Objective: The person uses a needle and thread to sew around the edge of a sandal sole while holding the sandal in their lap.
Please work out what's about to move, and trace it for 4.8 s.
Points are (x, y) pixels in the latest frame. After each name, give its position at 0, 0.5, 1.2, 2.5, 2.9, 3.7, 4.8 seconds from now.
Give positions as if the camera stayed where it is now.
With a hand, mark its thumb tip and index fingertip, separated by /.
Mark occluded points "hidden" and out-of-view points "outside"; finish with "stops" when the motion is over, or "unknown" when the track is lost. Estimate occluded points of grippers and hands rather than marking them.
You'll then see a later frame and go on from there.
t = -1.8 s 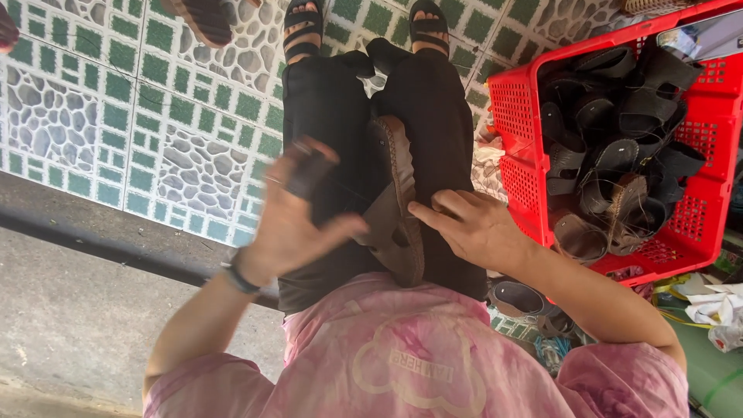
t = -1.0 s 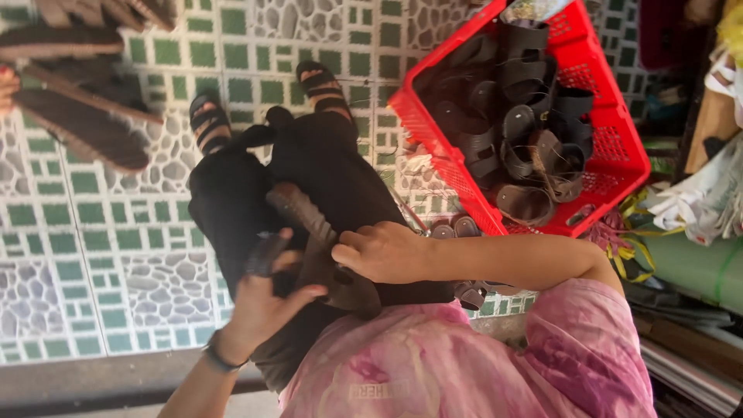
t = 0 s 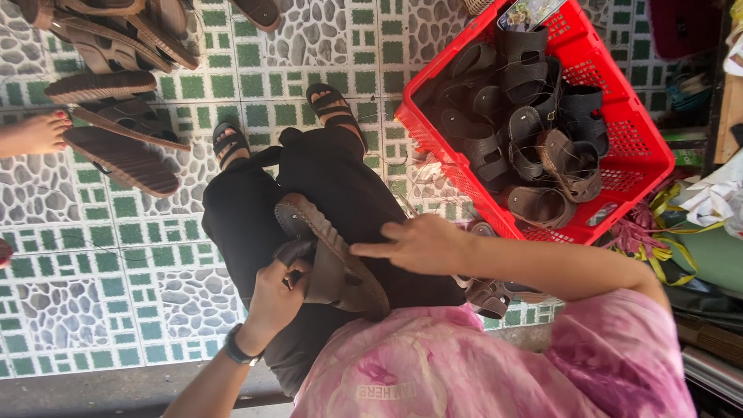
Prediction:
brown slide sandal: (332, 258) (325, 252) (318, 256) (319, 243) (324, 256) (321, 257) (313, 255)
left hand: (308, 273)/(310, 257) (267, 277)/(285, 281) (200, 287)/(192, 271) (344, 272)/(318, 242) (270, 295)/(287, 285) (277, 264)/(269, 243) (263, 291)/(269, 302)
right hand: (390, 247)/(353, 245) (361, 276)/(362, 279) (509, 140)/(492, 124) (355, 257)/(345, 256) (352, 256)/(343, 257) (382, 288)/(354, 296) (344, 246)/(313, 238)

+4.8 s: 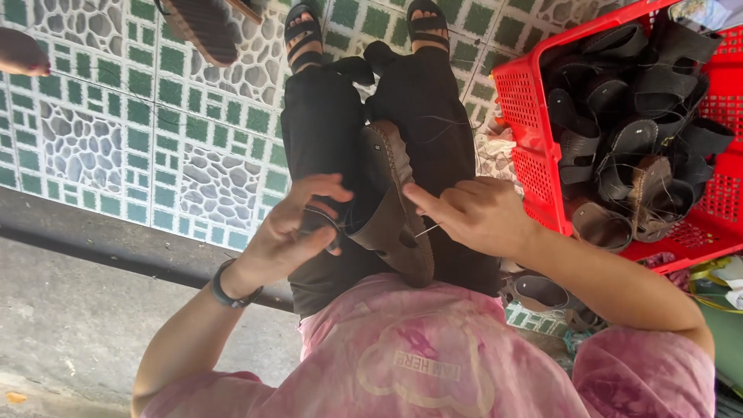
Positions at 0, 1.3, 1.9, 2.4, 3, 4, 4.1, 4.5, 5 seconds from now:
brown slide sandal: (395, 204) (403, 201) (444, 236) (391, 221) (400, 209) (408, 211) (401, 205) (401, 203) (393, 198)
left hand: (336, 223)/(335, 235) (402, 239)/(386, 173) (422, 298)/(407, 215) (380, 222)/(369, 200) (383, 219)/(378, 214) (348, 212)/(347, 215) (341, 216)/(339, 223) (331, 219)/(337, 230) (294, 183)/(277, 160)
right hand: (428, 207)/(405, 187) (437, 216)/(428, 210) (478, 242)/(478, 234) (431, 227)/(424, 218) (432, 226)/(421, 211) (517, 237)/(467, 219) (456, 262)/(424, 258) (452, 255)/(454, 257) (588, 153)/(582, 124)

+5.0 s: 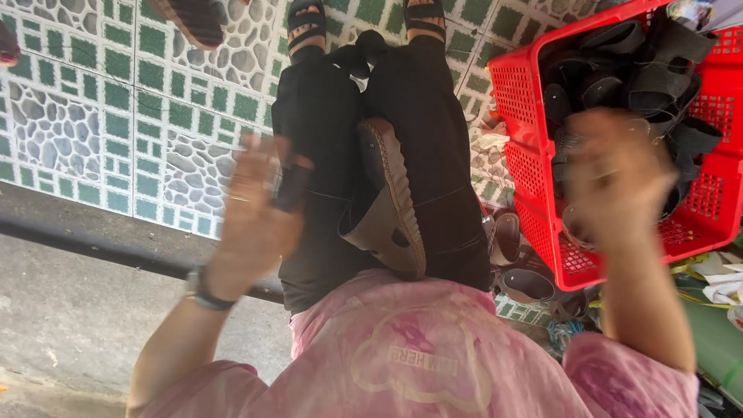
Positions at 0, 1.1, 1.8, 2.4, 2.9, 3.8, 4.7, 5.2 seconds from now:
brown slide sandal: (388, 201) (394, 200) (388, 205) (386, 206) (396, 202) (387, 200) (393, 193) (395, 187)
left hand: (285, 184)/(268, 161) (399, 233)/(386, 192) (329, 216)/(342, 212) (349, 198)/(368, 174) (357, 196)/(355, 184) (257, 188)/(258, 161) (382, 220)/(357, 169) (414, 213)/(399, 195)
right hand: (584, 157)/(580, 128) (443, 215)/(409, 201) (413, 216)/(409, 208) (509, 215)/(468, 183) (440, 247)/(445, 237) (639, 167)/(608, 151) (443, 200)/(411, 193) (439, 206)/(413, 190)

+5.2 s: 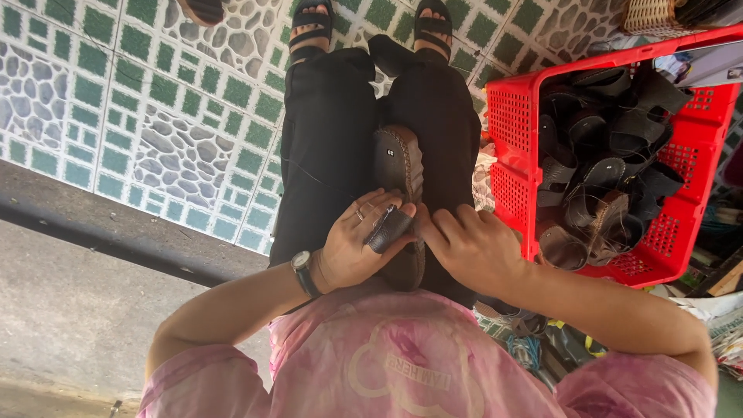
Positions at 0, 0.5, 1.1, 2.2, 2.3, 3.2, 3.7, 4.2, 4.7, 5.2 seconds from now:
brown slide sandal: (399, 202) (424, 217) (413, 225) (394, 220) (392, 217) (392, 218) (399, 211) stops
left hand: (418, 232)/(406, 212) (405, 284)/(386, 175) (383, 286)/(368, 235) (379, 215)/(399, 192) (361, 210)/(368, 213) (191, 158)/(214, 141) (389, 204)/(398, 235) (356, 201)/(347, 173) (409, 237)/(407, 201) (407, 235)/(411, 202)
right hand: (442, 227)/(418, 208) (466, 247)/(458, 239) (458, 250)/(448, 248) (486, 241)/(457, 218) (504, 255)/(474, 232) (673, 182)/(685, 166) (432, 210)/(401, 192) (445, 227)/(415, 213) stops

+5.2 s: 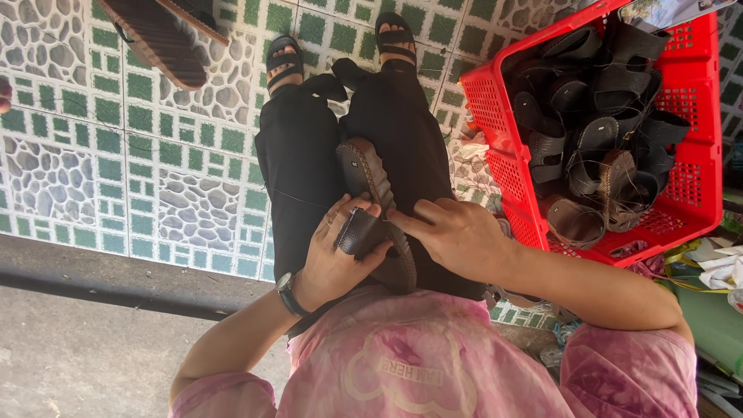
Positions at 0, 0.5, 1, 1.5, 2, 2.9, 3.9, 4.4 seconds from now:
brown slide sandal: (376, 214) (373, 206) (366, 216) (357, 210) (349, 215) (347, 207) (351, 212) (357, 211)
sewing needle with thread: hidden hidden hidden hidden hidden (402, 227) (394, 211) hidden
left hand: (388, 237)/(378, 204) (393, 236)/(386, 206) (309, 230)/(307, 229) (328, 218)/(332, 192) (326, 217)/(337, 194) (324, 202)/(322, 189) (324, 204)/(323, 191) (322, 208)/(321, 198)
right hand: (420, 223)/(391, 214) (398, 224)/(391, 214) (391, 222)/(397, 219) (391, 221)/(394, 217) (458, 214)/(425, 197) (406, 233)/(423, 237) (411, 212)/(413, 216) (480, 239)/(472, 238)

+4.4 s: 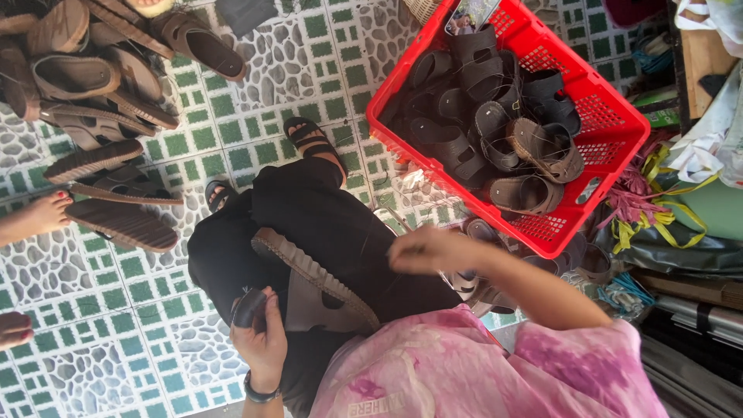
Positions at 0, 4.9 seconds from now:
right hand: (401, 260)/(398, 262) (458, 168)/(460, 167)

